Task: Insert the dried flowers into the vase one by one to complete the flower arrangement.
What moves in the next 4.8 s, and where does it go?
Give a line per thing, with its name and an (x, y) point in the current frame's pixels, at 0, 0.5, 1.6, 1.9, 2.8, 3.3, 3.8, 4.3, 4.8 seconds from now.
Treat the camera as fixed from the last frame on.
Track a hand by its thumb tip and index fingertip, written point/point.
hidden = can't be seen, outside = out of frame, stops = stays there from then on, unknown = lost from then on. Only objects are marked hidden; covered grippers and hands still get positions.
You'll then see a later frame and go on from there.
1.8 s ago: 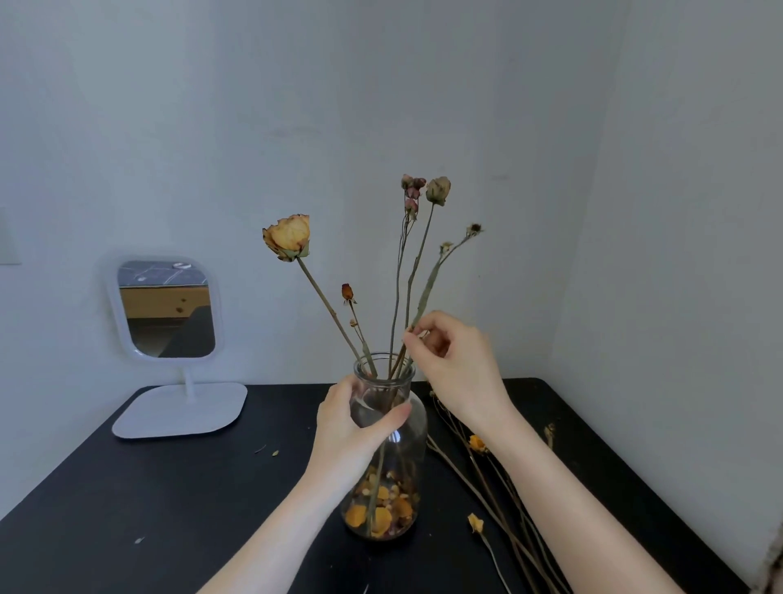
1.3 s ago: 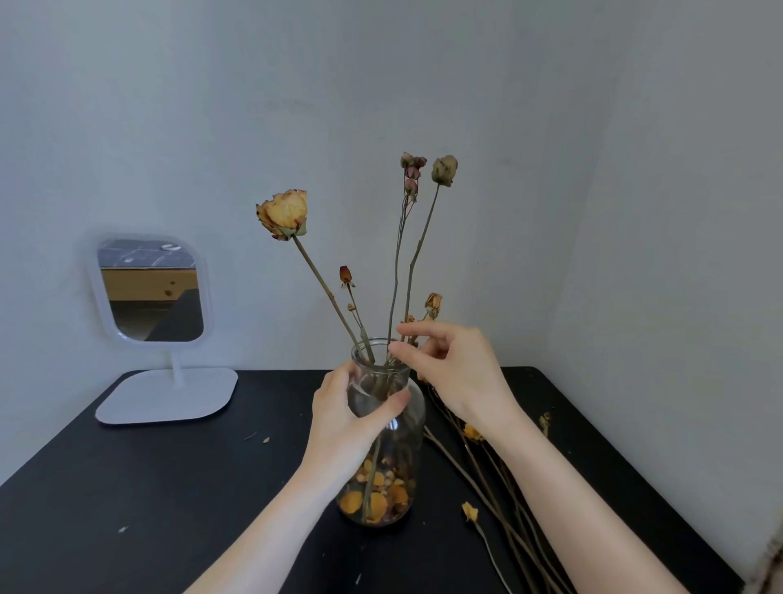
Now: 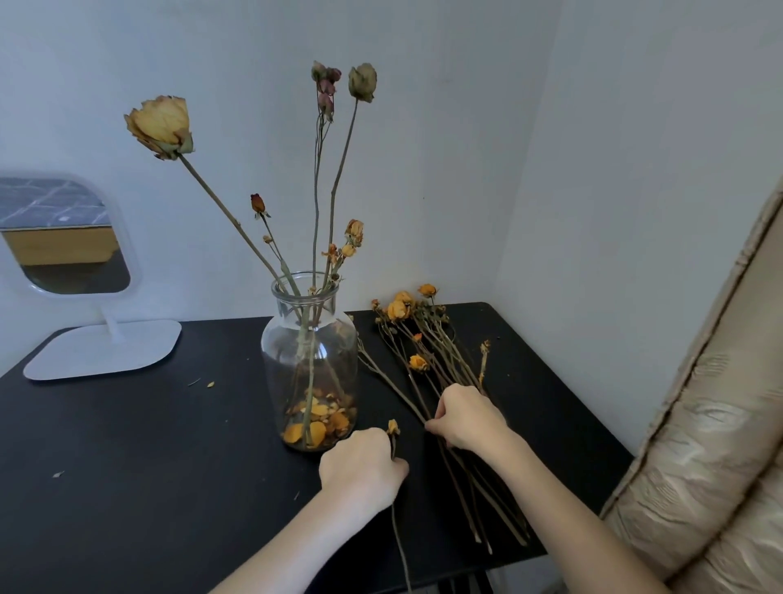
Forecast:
small yellow rosebud on thin stem: (394, 502) (354, 490) (233, 174) (267, 241) hidden hidden hidden hidden hidden
branched spray of small orange roses: (443, 410) (440, 385) (407, 237) (401, 236) (457, 64) (398, 93) (350, 177) (322, 194) (333, 213)
left hand: (403, 451)/(386, 460) (382, 432)/(370, 440) (210, 138)/(209, 140) (258, 223)/(262, 224) (337, 319)/(307, 292) (342, 318)/(307, 287) (341, 317)/(307, 290) (341, 314)/(306, 284) (360, 390)/(337, 355)
right hand: (426, 420)/(437, 417) (429, 388)/(432, 400) (401, 289)/(401, 286) (398, 289)/(396, 287) (400, 161)/(387, 165) (339, 212)/(336, 218) (335, 191)/(332, 205) (302, 234)/(306, 247) (415, 292)/(412, 292)

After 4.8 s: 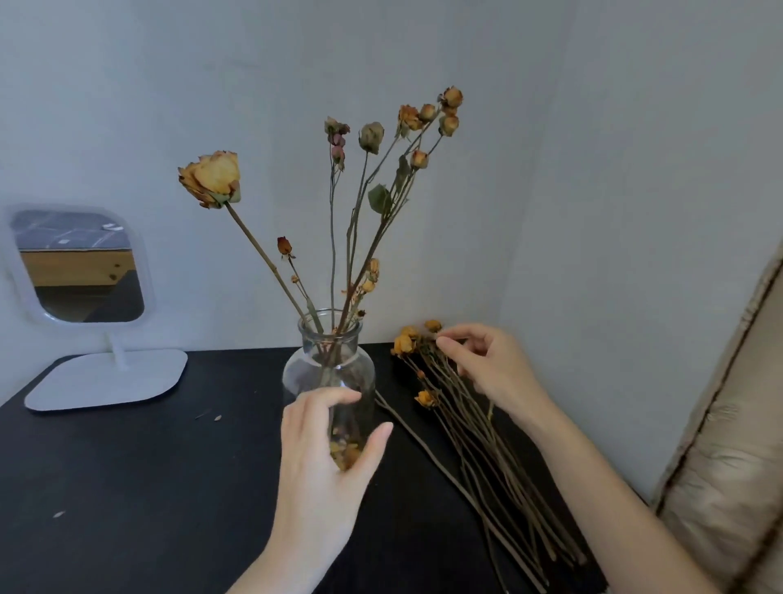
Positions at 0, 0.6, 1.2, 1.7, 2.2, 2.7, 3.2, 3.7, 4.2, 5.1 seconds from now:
clear glass vase: (329, 386) (329, 386) (329, 386) (329, 386) (329, 386) (329, 386) (329, 386) (329, 386) (329, 386) (332, 414)
long spray of pale roses with leaves: (434, 459) (434, 459) (422, 470) (430, 438) (446, 394) (485, 341) (226, 73) (205, 36) (339, 252) (332, 263)
small red rose on thin forked stem: hidden hidden (482, 446) (478, 435) (489, 385) (475, 367) (450, 344) (432, 332) (428, 343) (463, 291)
left hand: (391, 436)/(368, 400) (450, 451)/(424, 453) (428, 446)/(415, 461) (430, 417)/(431, 429) (448, 396)/(449, 405) (453, 405)/(454, 420) (268, 214)/(278, 227) (252, 157)/(264, 166) (333, 290)/(332, 298) (349, 366)/(334, 328)
right hand: (435, 336)/(432, 336) (459, 446)/(468, 433) (467, 440)/(471, 445) (466, 427)/(470, 438) (483, 384)/(478, 392) (472, 371)/(466, 381) (445, 353)/(439, 359) (427, 341)/(423, 345) (425, 355)/(419, 361) (449, 304)/(432, 313)

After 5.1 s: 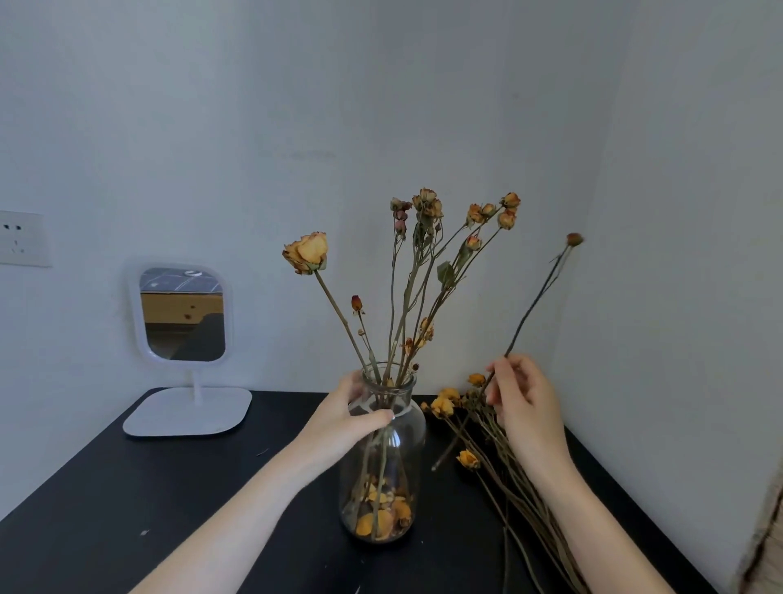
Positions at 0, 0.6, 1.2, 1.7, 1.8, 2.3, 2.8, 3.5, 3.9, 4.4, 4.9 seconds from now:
small red rose on thin forked stem: (509, 349) (557, 268) (419, 318) (411, 356) (405, 367) (412, 383) stops
left hand: (400, 414)/(387, 376) (429, 405)/(395, 377) (429, 402)/(387, 386) (430, 402)/(387, 386) (428, 404)/(387, 385) (431, 477)/(403, 471) (518, 537)/(498, 539) (504, 537)/(493, 543) (505, 537)/(491, 544) (527, 479)/(520, 486) (528, 480)/(524, 488)
right hand: (495, 361)/(479, 369) (501, 301)/(484, 311) (402, 344)/(399, 351) (400, 343)/(395, 358) (393, 357)/(389, 371) (493, 393)/(491, 393) (521, 511)/(529, 509) (528, 510)/(538, 501) (533, 501)/(543, 511) (544, 490)/(553, 505) (541, 489)/(543, 497)

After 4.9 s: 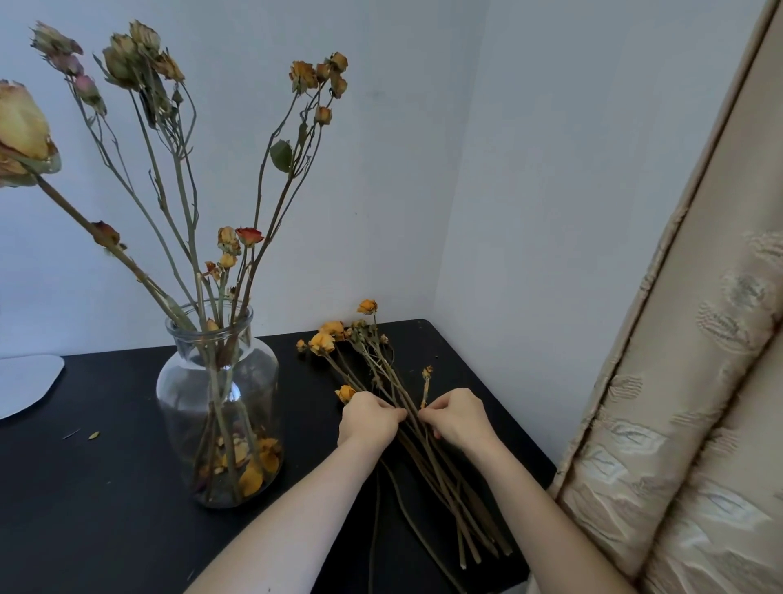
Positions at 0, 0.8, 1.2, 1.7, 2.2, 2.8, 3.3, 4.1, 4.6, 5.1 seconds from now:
large orange rose on long stem: (405, 412) (385, 378) (405, 338) (257, 147) hidden outside (137, 193) (175, 246) stops
small dried rose on short pale stem: (423, 408) (446, 422) (442, 386) (421, 348) (375, 347) (372, 357) (365, 362) (353, 330) (323, 233) (254, 168)
left hand: (403, 405)/(401, 412) (389, 367)/(393, 378) (396, 363)/(401, 374) (284, 304)/(297, 304) (8, 88)/(44, 98) (85, 141)/(113, 150) (178, 287)/(183, 293) (207, 353)/(156, 323) (256, 344)/(228, 310) (266, 333)/(208, 320)
right hand: (416, 410)/(417, 419) (445, 373)/(438, 388) (443, 339)/(435, 348) (429, 294)/(421, 299) (381, 293)/(372, 300) (377, 301)/(368, 310) (369, 307)/(359, 311) (378, 278)/(366, 285) (377, 209)/(355, 223) (308, 172)/(279, 179)

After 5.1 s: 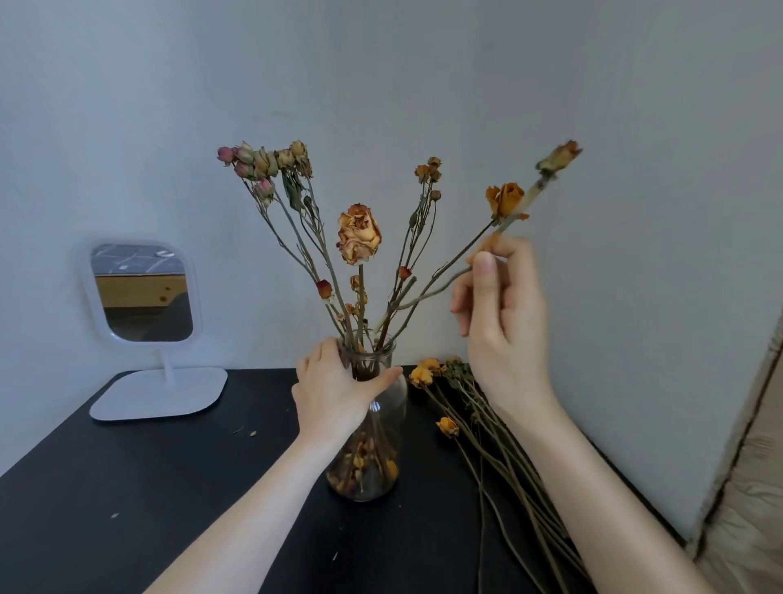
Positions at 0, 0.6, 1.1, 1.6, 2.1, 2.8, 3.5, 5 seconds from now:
clear glass vase: (367, 426) (366, 428) (366, 429) (360, 428) (346, 422) stops
small dried rose on short pale stem: (477, 261) (391, 309) (372, 337) (355, 371) (355, 371) (355, 371) (355, 371) hidden
leafy spray of small yellow roses: hidden hidden hidden hidden (513, 465) (527, 472) (533, 432) (560, 293)
thick branched stem of green rosebuds: hidden hidden hidden hidden (504, 478) (504, 478) (515, 483) (400, 278)
left hand: (400, 363)/(353, 350) (398, 366)/(355, 355) (390, 368)/(352, 353) (392, 368)/(351, 350) (395, 447)/(365, 431) (487, 471)/(469, 480) (537, 489)/(521, 493) (350, 482)/(342, 494)
right hand: (479, 252)/(468, 259) (393, 307)/(386, 309) (365, 333)/(362, 327) (439, 359)/(438, 358) (511, 475)/(522, 481) (522, 473)/(528, 480) (529, 442)/(536, 448) (517, 346)/(506, 353)

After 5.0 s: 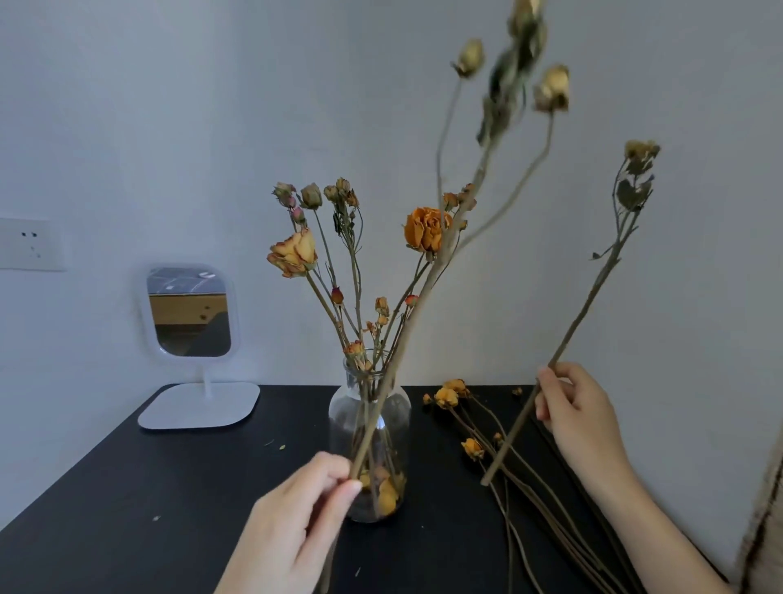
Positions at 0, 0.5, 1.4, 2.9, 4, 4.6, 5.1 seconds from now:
clear glass vase: (371, 442) (371, 442) (371, 442) (349, 452) (338, 456) stops
leafy spray of small yellow roses: (581, 316) (529, 185) (398, 274) (364, 310) (364, 310) hidden hidden
thick branched stem of green rosebuds: (422, 300) (264, 291) (226, 306) (141, 315) (143, 234) (260, 125) (333, 204)
left hand: (371, 493)/(364, 504) (288, 495)/(294, 517) (245, 520)/(254, 521) (193, 518)/(207, 520) (213, 451)/(234, 453) (307, 273)/(315, 282) (334, 329)/(340, 332)
right hand: (538, 368)/(527, 375) (443, 271)/(432, 279) (370, 351)/(367, 354) (313, 392)/(363, 372) (312, 405)/(339, 370) (304, 401)/(344, 364) (306, 398)/(344, 363)

